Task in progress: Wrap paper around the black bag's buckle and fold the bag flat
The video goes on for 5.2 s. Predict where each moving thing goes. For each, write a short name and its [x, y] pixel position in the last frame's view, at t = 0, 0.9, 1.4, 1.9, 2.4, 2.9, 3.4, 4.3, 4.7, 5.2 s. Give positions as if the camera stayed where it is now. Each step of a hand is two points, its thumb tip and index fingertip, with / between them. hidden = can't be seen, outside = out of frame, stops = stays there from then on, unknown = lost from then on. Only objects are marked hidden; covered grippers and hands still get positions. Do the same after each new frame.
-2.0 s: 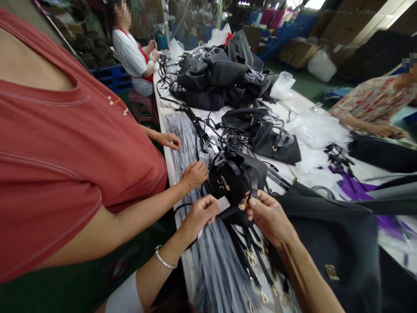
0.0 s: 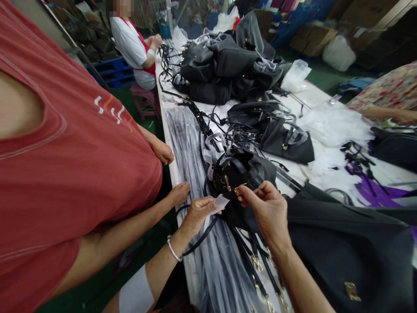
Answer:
white paper strip: [219, 204] [228, 198] [226, 198] [226, 196] [224, 197] [225, 199] [221, 196] [222, 193] stops
left hand: [218, 204]/[221, 210] [228, 198]/[230, 196] [227, 195]/[228, 193] [225, 194]/[226, 192] [227, 197]/[225, 195] [230, 196]/[230, 196] [225, 190]/[227, 191] [226, 187]/[228, 187] [230, 188]/[231, 189] [230, 188]/[230, 188]
right hand: [242, 185]/[254, 195] [236, 187]/[246, 196] [241, 185]/[241, 196] [239, 185]/[242, 195] [236, 188]/[237, 192] [234, 188]/[238, 196] [232, 179]/[231, 186] stops

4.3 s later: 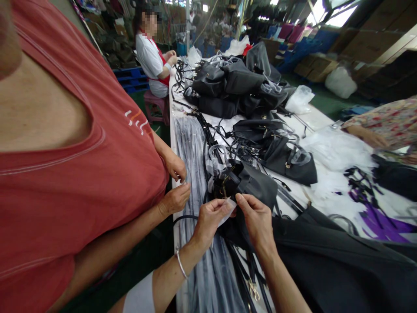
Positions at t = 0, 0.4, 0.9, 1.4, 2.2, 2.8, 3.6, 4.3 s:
white paper strip: [227, 210] [229, 212] [228, 211] [227, 211] [227, 212] [226, 211] [225, 212] [228, 201]
left hand: [231, 204]/[232, 204] [235, 206]/[235, 206] [235, 205]/[234, 206] [234, 204]/[233, 206] [235, 204]/[233, 208] [235, 202]/[234, 205] [236, 197]/[235, 200] [242, 180]/[234, 185]
right hand: [238, 196]/[235, 201] [240, 198]/[236, 203] [239, 198]/[236, 205] [239, 198]/[235, 205] [240, 196]/[236, 203] [240, 192]/[239, 200] [240, 192]/[241, 200] [238, 187]/[242, 196]

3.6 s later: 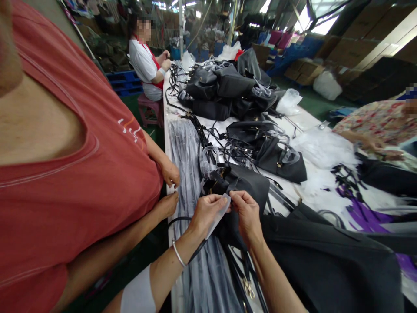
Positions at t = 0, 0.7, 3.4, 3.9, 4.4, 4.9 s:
black handbag with loose strap: [238, 198] [238, 206] [243, 214] [245, 220] [243, 219] [238, 213]
white paper strip: [219, 214] [222, 203] hidden hidden [226, 186] [206, 196]
left hand: [229, 198]/[228, 201] [234, 182]/[228, 187] unknown
right hand: [232, 193]/[234, 201] [231, 188]/[236, 197] [248, 200]/[248, 207] [266, 204]/[261, 204] [262, 209]/[259, 208] [219, 203]/[215, 201]

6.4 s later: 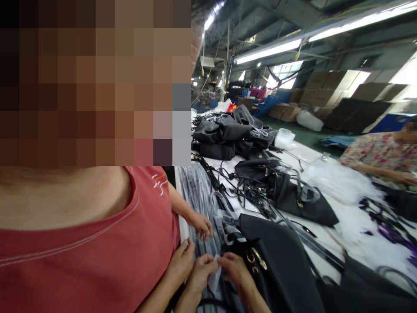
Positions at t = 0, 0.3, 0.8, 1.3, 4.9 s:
black handbag with loose strap: [274, 261] [277, 282] [282, 282] [281, 282] hidden
left hand: [204, 257]/[203, 258] [202, 257]/[196, 256] [217, 264]/[215, 268] [216, 276]/[219, 266] unknown

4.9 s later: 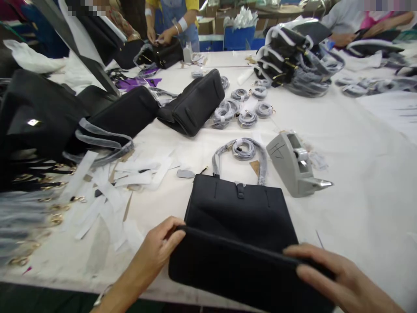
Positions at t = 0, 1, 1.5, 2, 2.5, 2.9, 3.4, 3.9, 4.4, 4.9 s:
black handbag with coiled strap: [240, 239] [259, 276] [335, 251] [243, 256] [233, 267] [235, 256] [241, 261] [243, 242] [290, 286] [277, 307]
right hand: [299, 271]/[291, 254] [246, 288]/[231, 261] outside [273, 274]/[262, 262] [232, 290]/[226, 258] [230, 257]/[225, 233] [227, 304]/[225, 254] [256, 293]/[247, 256] [331, 307]/[308, 286] outside/[255, 295]

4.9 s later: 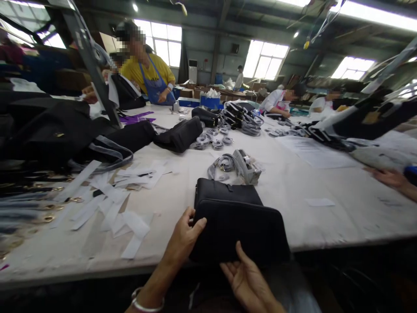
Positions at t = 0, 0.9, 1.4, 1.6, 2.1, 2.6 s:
black handbag with coiled strap: [236, 222] [217, 219] [215, 219] [218, 221] [210, 206] [213, 203]
left hand: [205, 218]/[199, 220] [189, 188]/[185, 191] [198, 187]/[195, 178] [217, 214]/[215, 197] [209, 199]/[215, 191] [222, 209]/[225, 197]
right hand: [236, 240]/[228, 240] [226, 204]/[230, 209] [225, 203]/[228, 207] [230, 201]/[231, 197] [229, 193]/[232, 182] [320, 267]/[314, 268]

